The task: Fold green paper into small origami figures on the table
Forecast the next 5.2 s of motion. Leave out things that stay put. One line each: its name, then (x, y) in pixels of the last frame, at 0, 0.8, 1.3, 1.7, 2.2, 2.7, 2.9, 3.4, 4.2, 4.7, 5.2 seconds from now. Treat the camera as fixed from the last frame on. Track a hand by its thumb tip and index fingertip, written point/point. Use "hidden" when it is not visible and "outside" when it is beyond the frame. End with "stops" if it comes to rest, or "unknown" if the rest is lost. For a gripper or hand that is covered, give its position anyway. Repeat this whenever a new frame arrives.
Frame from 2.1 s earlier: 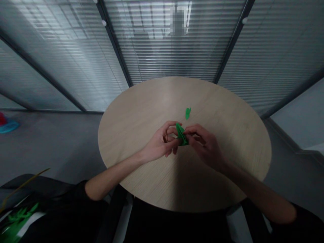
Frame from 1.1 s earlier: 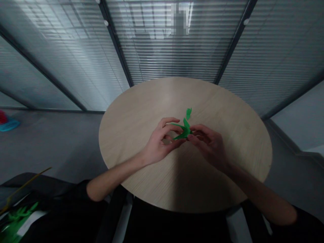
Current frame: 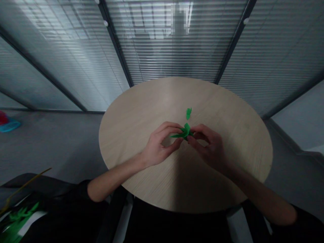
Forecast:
large green folded origami paper: (185, 133) (187, 133) (188, 132) (188, 132) (188, 133) (189, 136) (188, 138) (188, 140) (188, 139) (189, 138) (187, 136)
left hand: (182, 140)/(185, 135) (179, 139)/(182, 134) (177, 138)/(178, 134) (179, 140)/(179, 134) (179, 140)/(178, 137) (178, 139)/(176, 135) (177, 138)/(178, 133) (180, 141)/(182, 138) (179, 141)/(182, 136) (178, 142)/(182, 141) (178, 140)/(180, 135)
right hand: (187, 137)/(188, 134) (189, 137)/(190, 135) (191, 135)/(191, 135) (192, 133)/(190, 135) (192, 134)/(193, 136) (195, 133)/(193, 131) (193, 135)/(194, 133) (194, 136)/(191, 135) (195, 129)/(196, 125) (191, 135)/(195, 134) (196, 141)/(198, 131)

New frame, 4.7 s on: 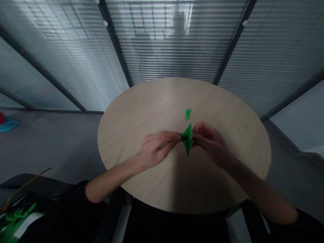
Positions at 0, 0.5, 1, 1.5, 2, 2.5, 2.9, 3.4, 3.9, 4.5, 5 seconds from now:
large green folded origami paper: (188, 138) (186, 136) (187, 138) (186, 136) (185, 136) (184, 136) (183, 133) (182, 139) (182, 138) (179, 135) (179, 137)
left hand: (177, 142)/(181, 141) (177, 140)/(179, 135) (180, 143)/(182, 138) (179, 144)/(181, 134) (175, 139)/(181, 129) (185, 141)/(183, 127) (184, 138)/(180, 133) (181, 137)/(181, 130) (182, 137)/(182, 127) (180, 133)/(178, 125) (181, 136)/(179, 128)
right hand: (190, 135)/(194, 135) (195, 142)/(197, 132) (190, 141)/(189, 137) (190, 140)/(189, 137) (190, 139)/(188, 137) (189, 142)/(187, 136) (187, 135)/(183, 129) (184, 141)/(182, 139) (184, 136)/(185, 136) (185, 141)/(184, 138) (183, 141)/(182, 132)

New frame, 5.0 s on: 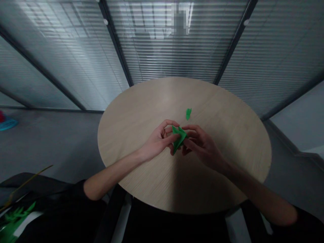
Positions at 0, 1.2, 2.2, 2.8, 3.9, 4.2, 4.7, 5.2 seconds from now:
large green folded origami paper: (179, 137) (182, 138) (182, 139) (179, 138) (182, 141) (183, 143) (185, 137) (185, 135)
left hand: (181, 135)/(179, 127) (183, 139)/(181, 124) (182, 141)/(182, 120) (181, 140)/(182, 121) (182, 141)/(184, 126) (182, 142)/(184, 126) (182, 139)/(183, 122) (184, 146)/(183, 125)
right hand: (184, 140)/(182, 132) (186, 143)/(187, 139) (187, 143)/(187, 139) (186, 143)/(184, 137) (188, 139)/(189, 138) (186, 137)/(186, 134) (188, 134)/(186, 140) (189, 133)/(188, 139)

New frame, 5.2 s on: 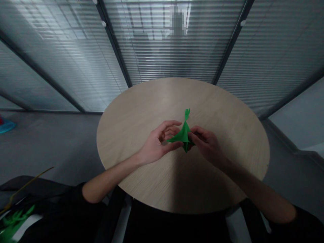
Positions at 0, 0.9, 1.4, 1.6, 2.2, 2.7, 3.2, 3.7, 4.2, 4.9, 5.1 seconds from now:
large green folded origami paper: (184, 136) (186, 137) (184, 138) (186, 138) (187, 139) (186, 145) (184, 141) (184, 141) (184, 141) (183, 142) (183, 143)
left hand: (183, 146)/(181, 125) (182, 143)/(183, 132) (183, 148)/(184, 129) (183, 151)/(184, 128) (181, 142)/(182, 138) (181, 143)/(181, 140) (180, 141)/(182, 140) (179, 143)/(183, 142) (179, 144)/(183, 143) (179, 143)/(183, 142) (179, 141)/(182, 139)
right hand: (187, 133)/(187, 139) (188, 131)/(187, 140) (187, 133)/(185, 138) (189, 132)/(186, 137) (189, 134)/(184, 136) (186, 137)/(184, 138) (189, 144)/(185, 138) (186, 141)/(186, 142) stops

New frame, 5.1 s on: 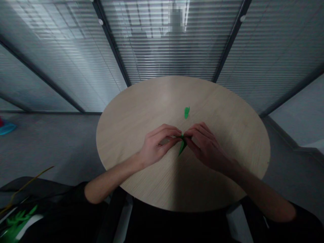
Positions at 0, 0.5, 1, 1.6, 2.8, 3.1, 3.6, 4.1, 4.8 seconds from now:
large green folded origami paper: (183, 142) (185, 139) (181, 133) (182, 130) (176, 131) (177, 131) (180, 134) stops
left hand: (179, 140)/(182, 138) (179, 138)/(181, 137) (177, 133)/(174, 132) (176, 128)/(169, 125) (179, 130)/(175, 122) (178, 131)/(175, 121) (182, 137)/(175, 123) (181, 135)/(174, 122) (176, 128)/(175, 125)
right hand: (186, 138)/(184, 142) (188, 133)/(184, 134) (184, 137)/(185, 130) (188, 131)/(189, 129) (187, 142)/(179, 140) (189, 130)/(191, 128) (182, 137)/(181, 132) (183, 134)/(185, 134) (185, 133)/(187, 131)

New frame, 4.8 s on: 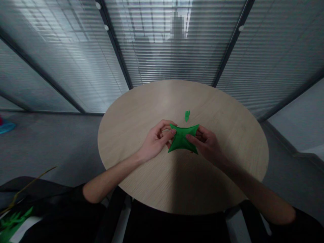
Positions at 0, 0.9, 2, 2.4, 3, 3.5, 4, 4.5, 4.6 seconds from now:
large green folded origami paper: (182, 138) (183, 133) (185, 136) (186, 137) (181, 144) (180, 145) (182, 145) (180, 140) (181, 139)
left hand: (177, 131)/(176, 127) (177, 132)/(168, 129) (176, 139)/(178, 137) (177, 140)/(179, 137) (176, 135)/(177, 134) (180, 138)/(180, 136) (182, 141)/(181, 138) (176, 133)/(173, 131) (176, 133)/(172, 131)
right hand: (186, 136)/(188, 134) (189, 134)/(189, 133) (196, 137)/(188, 131) (194, 137)/(187, 132) (189, 141)/(187, 134) (186, 147)/(186, 132) (184, 146)/(185, 136) (192, 142)/(190, 136) (191, 145)/(186, 140)

